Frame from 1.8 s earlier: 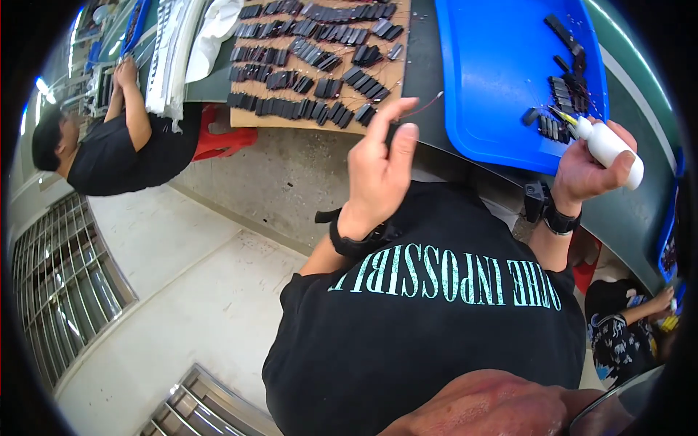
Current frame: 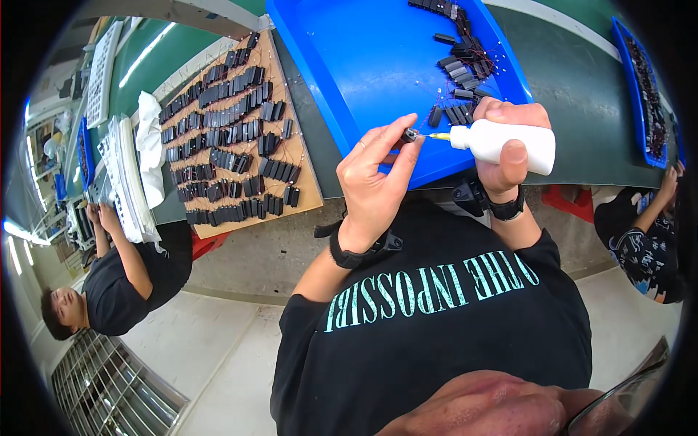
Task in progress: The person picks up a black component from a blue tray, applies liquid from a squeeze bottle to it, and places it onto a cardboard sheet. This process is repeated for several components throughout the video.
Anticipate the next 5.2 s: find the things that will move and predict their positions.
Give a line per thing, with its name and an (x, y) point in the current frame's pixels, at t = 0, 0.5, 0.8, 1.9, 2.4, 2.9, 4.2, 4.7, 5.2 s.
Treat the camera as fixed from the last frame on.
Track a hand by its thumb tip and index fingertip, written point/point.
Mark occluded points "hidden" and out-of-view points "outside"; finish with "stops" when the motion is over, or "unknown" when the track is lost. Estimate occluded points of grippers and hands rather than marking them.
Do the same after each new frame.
white squeeze bottle with yellow nozzle: (505, 145) (506, 146) (506, 145) (524, 117) (530, 124) (542, 114) (512, 153) stops
black wired component: (407, 136) (408, 137) (409, 137) (308, 198) (301, 198) stops
black wired component: (435, 116) (435, 116) (435, 116) (435, 116) (435, 116) hidden (417, 137) stops
left hand: (417, 144)/(412, 116) (416, 143)/(412, 117) (417, 143)/(413, 116) (320, 204)/(306, 198) (317, 198)/(308, 198) (430, 123)/(416, 116) (420, 146)/(414, 132) stops
right hand: (507, 148)/(500, 112) (508, 147)/(499, 112) (509, 148)/(500, 113) (547, 112)/(510, 84) (549, 123)/(513, 92) (571, 109)/(531, 89) (520, 157)/(512, 119) (509, 154)/(502, 119) (509, 147)/(502, 116)

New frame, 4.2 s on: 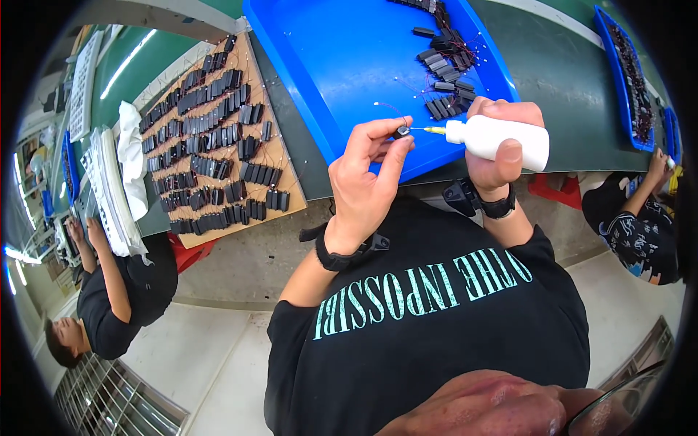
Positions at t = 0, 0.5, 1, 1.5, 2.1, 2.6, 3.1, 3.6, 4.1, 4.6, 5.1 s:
white squeeze bottle with yellow nozzle: (499, 142) (496, 140) (496, 138) (496, 135) (496, 136) (496, 137) (518, 118) (507, 120) (529, 121) (533, 111) (531, 111)
black wired component: (400, 132) (400, 134) (400, 135) (401, 135) (401, 135) (401, 136) (328, 194) (295, 197) stops
right hand: (508, 145)/(497, 108) (497, 143)/(487, 108) (496, 136)/(487, 106) (498, 134)/(486, 105) (498, 136)/(486, 106) (499, 136)/(487, 105) (536, 117)/(502, 90) (524, 117)/(492, 88) (561, 122)/(523, 88) (565, 110)/(522, 86) (563, 112)/(521, 85)

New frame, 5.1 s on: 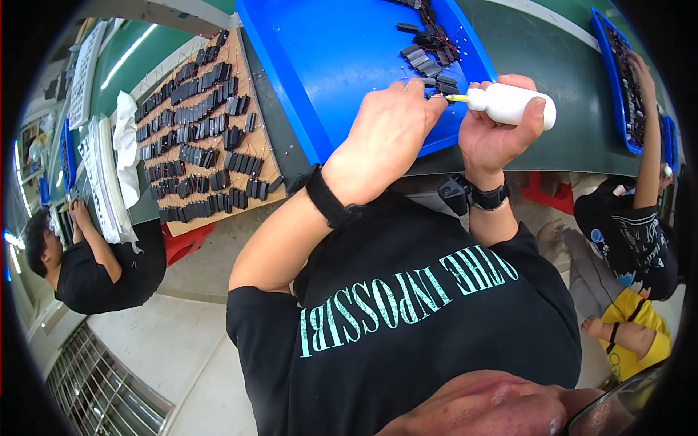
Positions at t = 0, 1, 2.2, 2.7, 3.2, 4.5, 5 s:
white squeeze bottle with yellow nozzle: (514, 105) (503, 106) (501, 119) (490, 120) (485, 120) (488, 127) (476, 127)
bunch of three black wired components: hidden hidden (371, 112) (376, 118) (377, 118) (383, 120) (388, 122)
left hand: (421, 115)/(435, 104) (387, 123)/(360, 120) (387, 118)/(378, 103) (389, 123)/(381, 108) (391, 125)/(382, 108) (399, 125)/(388, 106) (402, 129)/(391, 108)
right hand: (548, 105)/(504, 80) (530, 101)/(492, 80) (519, 129)/(493, 88) (493, 130)/(485, 92) (485, 123)/(483, 94) (500, 141)/(482, 98) (470, 134)/(463, 97)

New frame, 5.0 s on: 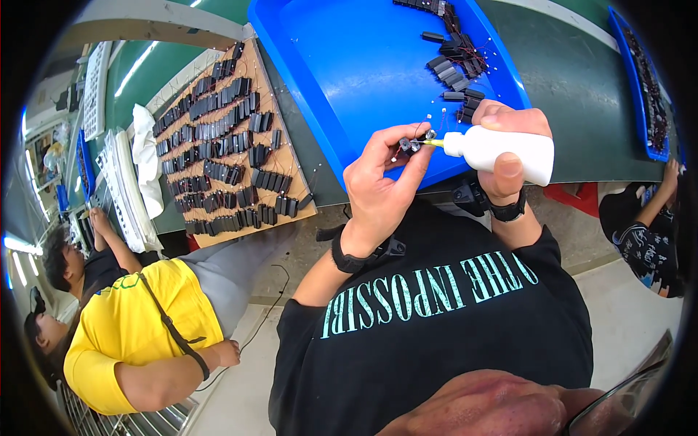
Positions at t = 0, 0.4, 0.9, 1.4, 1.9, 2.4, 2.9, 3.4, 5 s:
white squeeze bottle with yellow nozzle: (504, 153) (504, 150) (503, 149) (509, 155) (503, 156) (503, 154) (505, 152) (507, 151) (526, 105)
bunch of three black wired components: (416, 143) (415, 143) (414, 143) (416, 142) (415, 141) (415, 142) (417, 143) (419, 143) (307, 10)
right hand: (498, 162)/(491, 119) (501, 158)/(491, 117) (505, 158)/(494, 114) (521, 177)/(499, 120) (511, 175)/(494, 118) (511, 167)/(495, 116) (515, 169)/(496, 116) (522, 163)/(498, 114) (555, 99)/(516, 82)

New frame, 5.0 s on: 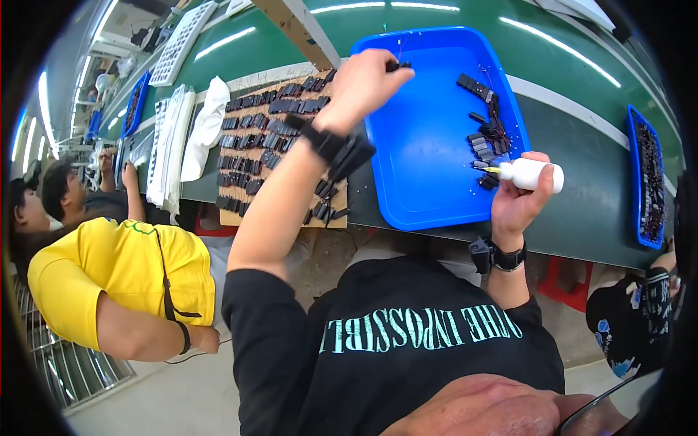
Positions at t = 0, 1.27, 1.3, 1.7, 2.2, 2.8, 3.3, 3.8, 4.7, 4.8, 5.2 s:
white squeeze bottle with yellow nozzle: (532, 175) (517, 168) (517, 168) (516, 169) (514, 167) (513, 170) (512, 169) (512, 168) (542, 186) stops
bunch of three black wired components: (398, 66) (390, 67) (390, 67) (390, 61) (388, 63) (393, 70) hidden hidden (385, 72) stops
left hand: (407, 76)/(390, 73) (378, 68)/(376, 59) (378, 68)/(376, 57) (380, 59)/(389, 54) (380, 73)/(370, 55) (391, 77)/(377, 61) (397, 73)/(380, 57) (399, 50)/(399, 47) (463, 143)/(455, 132) (459, 140)/(452, 130) (467, 139)/(467, 136)
right hand: (554, 171)/(528, 158) (531, 158)/(511, 150) (531, 159)/(511, 150) (530, 159)/(510, 152) (526, 159)/(505, 151) (523, 160)/(503, 153) unknown

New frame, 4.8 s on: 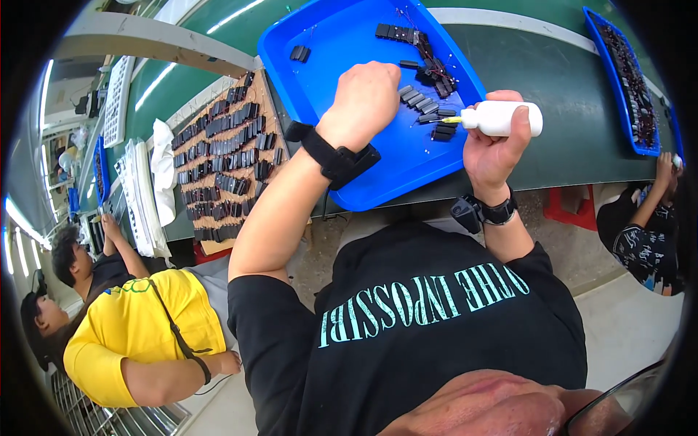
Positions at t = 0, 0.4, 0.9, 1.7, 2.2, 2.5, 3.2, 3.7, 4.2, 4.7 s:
white squeeze bottle with yellow nozzle: (505, 119) (502, 118) (508, 125) (483, 137) (473, 138) (471, 138) (466, 136) (468, 138) (461, 136) (457, 131)
pair of black wired components: hidden hidden (389, 88) (392, 138) (392, 139) (389, 139) (386, 137) (383, 136) stops
left hand: (399, 94)/(388, 86) (407, 91)/(406, 87) (392, 100)/(386, 84) (397, 152)/(381, 124) stops
right hand: (529, 110)/(493, 95) (526, 107)/(489, 93) (529, 117)/(495, 100) (495, 135)/(474, 110) (475, 138)/(464, 111) (471, 138)/(461, 113) (464, 135)/(452, 114) (471, 136)/(462, 109) (458, 134)/(456, 110) (454, 128)/(454, 106)

